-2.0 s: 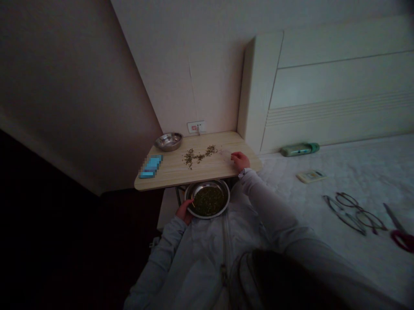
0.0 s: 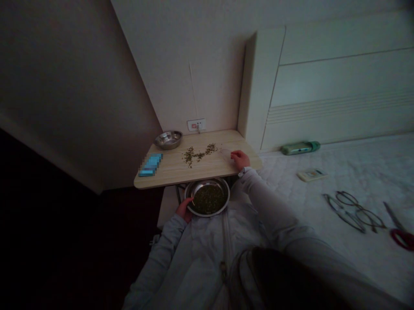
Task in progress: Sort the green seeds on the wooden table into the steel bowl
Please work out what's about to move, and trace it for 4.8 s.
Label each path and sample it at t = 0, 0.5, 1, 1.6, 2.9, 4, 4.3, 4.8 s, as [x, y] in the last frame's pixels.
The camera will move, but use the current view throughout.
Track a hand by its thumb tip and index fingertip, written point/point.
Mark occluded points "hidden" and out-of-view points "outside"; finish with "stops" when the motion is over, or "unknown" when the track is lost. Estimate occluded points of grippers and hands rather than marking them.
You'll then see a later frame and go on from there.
clear plastic spoon: [226, 152] [226, 153] [226, 153] [226, 154] [221, 164] [218, 161] [217, 163] [221, 170]
right hand: [232, 156]/[231, 155] [232, 156]/[231, 155] [232, 156]/[231, 155] [232, 156]/[231, 155] [228, 159]/[226, 158] [221, 165]/[222, 159] [221, 166]/[219, 160] [226, 177]/[223, 169]

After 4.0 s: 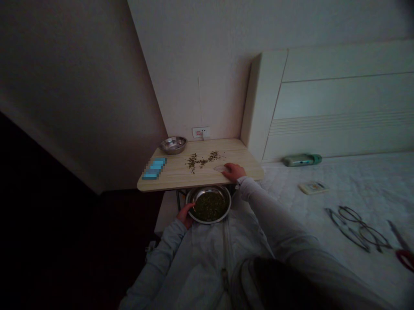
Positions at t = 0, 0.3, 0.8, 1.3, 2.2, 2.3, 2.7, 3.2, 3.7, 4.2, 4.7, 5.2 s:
clear plastic spoon: [221, 168] [220, 170] [224, 177] [228, 160] [205, 166] [195, 173] [202, 172] [221, 164] [227, 155] [205, 168] [200, 171] [207, 170]
right hand: [223, 173]/[225, 166] [223, 173]/[222, 167] [229, 185]/[226, 177] [238, 165]/[235, 161] [206, 170]/[204, 166] [195, 176]/[195, 172] [205, 174]/[205, 170] [223, 165]/[224, 162] [230, 153]/[230, 152] [209, 170]/[209, 168] [202, 169]/[203, 168] [208, 170]/[211, 169]

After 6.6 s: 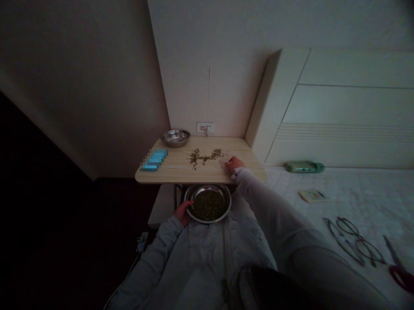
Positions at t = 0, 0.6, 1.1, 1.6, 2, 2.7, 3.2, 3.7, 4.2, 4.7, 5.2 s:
clear plastic spoon: [224, 162] [230, 157] [229, 159] [209, 158] [207, 164] [205, 170] [204, 171] [202, 177] [222, 166] [214, 166] [204, 169]
right hand: [226, 164]/[229, 163] [233, 159]/[233, 158] [232, 160]/[232, 157] [217, 161]/[212, 156] [216, 168]/[210, 164] [215, 173]/[209, 169] [213, 175]/[207, 170] [212, 182]/[206, 177] [230, 169]/[226, 165] [222, 169]/[218, 165] [213, 173]/[207, 168]

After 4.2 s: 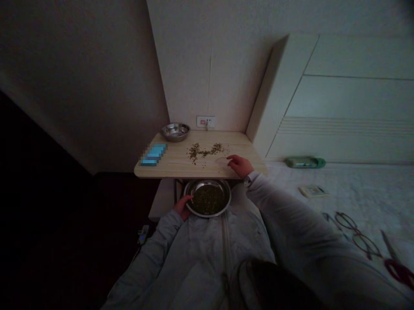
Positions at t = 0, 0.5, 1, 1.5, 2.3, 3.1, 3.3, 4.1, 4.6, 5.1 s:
clear plastic spoon: [222, 160] [214, 161] [204, 164] [203, 174] [206, 179] stops
right hand: [230, 164]/[226, 160] [222, 164]/[218, 160] [213, 168]/[207, 163] [215, 180]/[208, 175] [217, 186]/[209, 182] stops

